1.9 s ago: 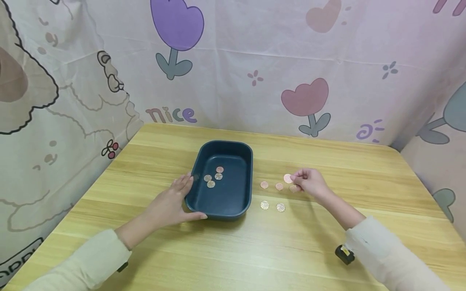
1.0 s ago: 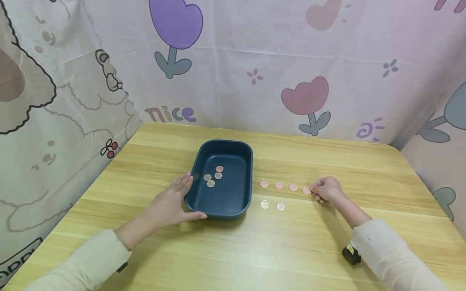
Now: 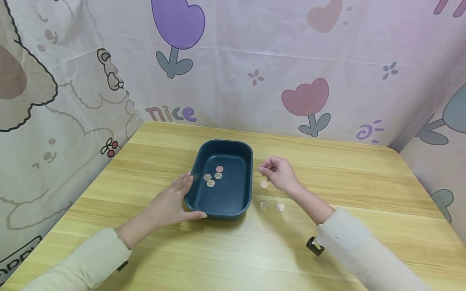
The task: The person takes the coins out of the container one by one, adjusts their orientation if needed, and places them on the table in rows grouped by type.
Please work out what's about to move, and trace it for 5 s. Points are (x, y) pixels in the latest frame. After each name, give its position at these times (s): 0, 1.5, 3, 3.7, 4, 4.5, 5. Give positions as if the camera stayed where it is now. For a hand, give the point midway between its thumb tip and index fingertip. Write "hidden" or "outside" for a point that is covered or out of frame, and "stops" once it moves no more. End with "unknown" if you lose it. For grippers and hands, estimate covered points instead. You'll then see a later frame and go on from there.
pale gold coin: (210, 184) (210, 184) (221, 180) (260, 180) (278, 185) (293, 201) (296, 207)
right hand: (256, 171) (204, 183) (218, 179) (259, 181) (278, 187) (293, 202) (296, 209)

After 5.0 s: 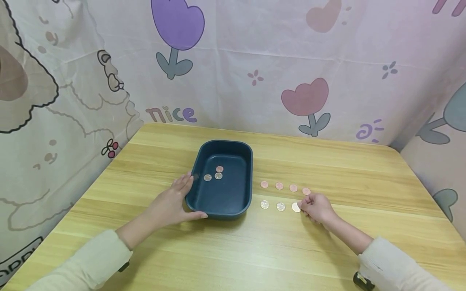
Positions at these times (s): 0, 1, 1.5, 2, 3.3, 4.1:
right hand: (297, 209) (273, 183) (235, 173) (212, 172) (215, 183) (224, 175)

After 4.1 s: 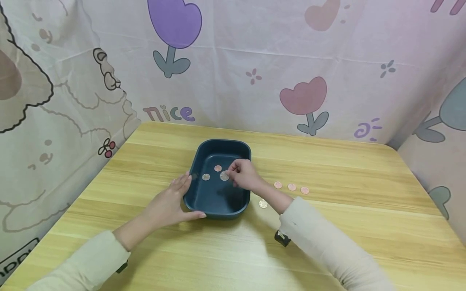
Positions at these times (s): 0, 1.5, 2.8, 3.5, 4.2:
pale gold coin: (225, 176) (295, 195) (309, 210) stops
right hand: (222, 175) (296, 197) (310, 209) (276, 180) (232, 162)

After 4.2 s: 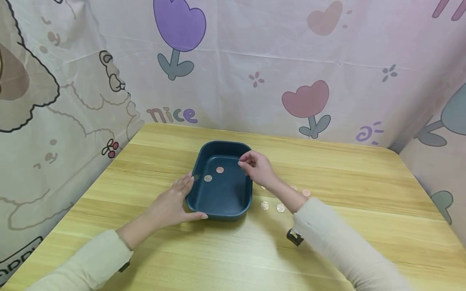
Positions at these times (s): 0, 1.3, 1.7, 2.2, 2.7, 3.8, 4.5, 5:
copper coin: (220, 170) (220, 170) (219, 174) (221, 179) (225, 171) (269, 178) (309, 185) (322, 194)
right hand: (235, 163) (213, 167) (212, 172) (215, 179) (222, 169) (267, 178) (310, 187) (322, 197)

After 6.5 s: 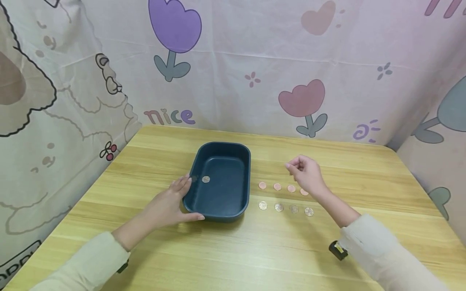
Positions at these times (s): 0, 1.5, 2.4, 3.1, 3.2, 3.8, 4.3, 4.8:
pale gold coin: (206, 179) (206, 179) (205, 188) (212, 190) (214, 189) (233, 177) (257, 184) (287, 192)
right hand: (284, 168) (202, 174) (200, 187) (209, 188) (210, 187) (231, 178) (256, 184) (286, 194)

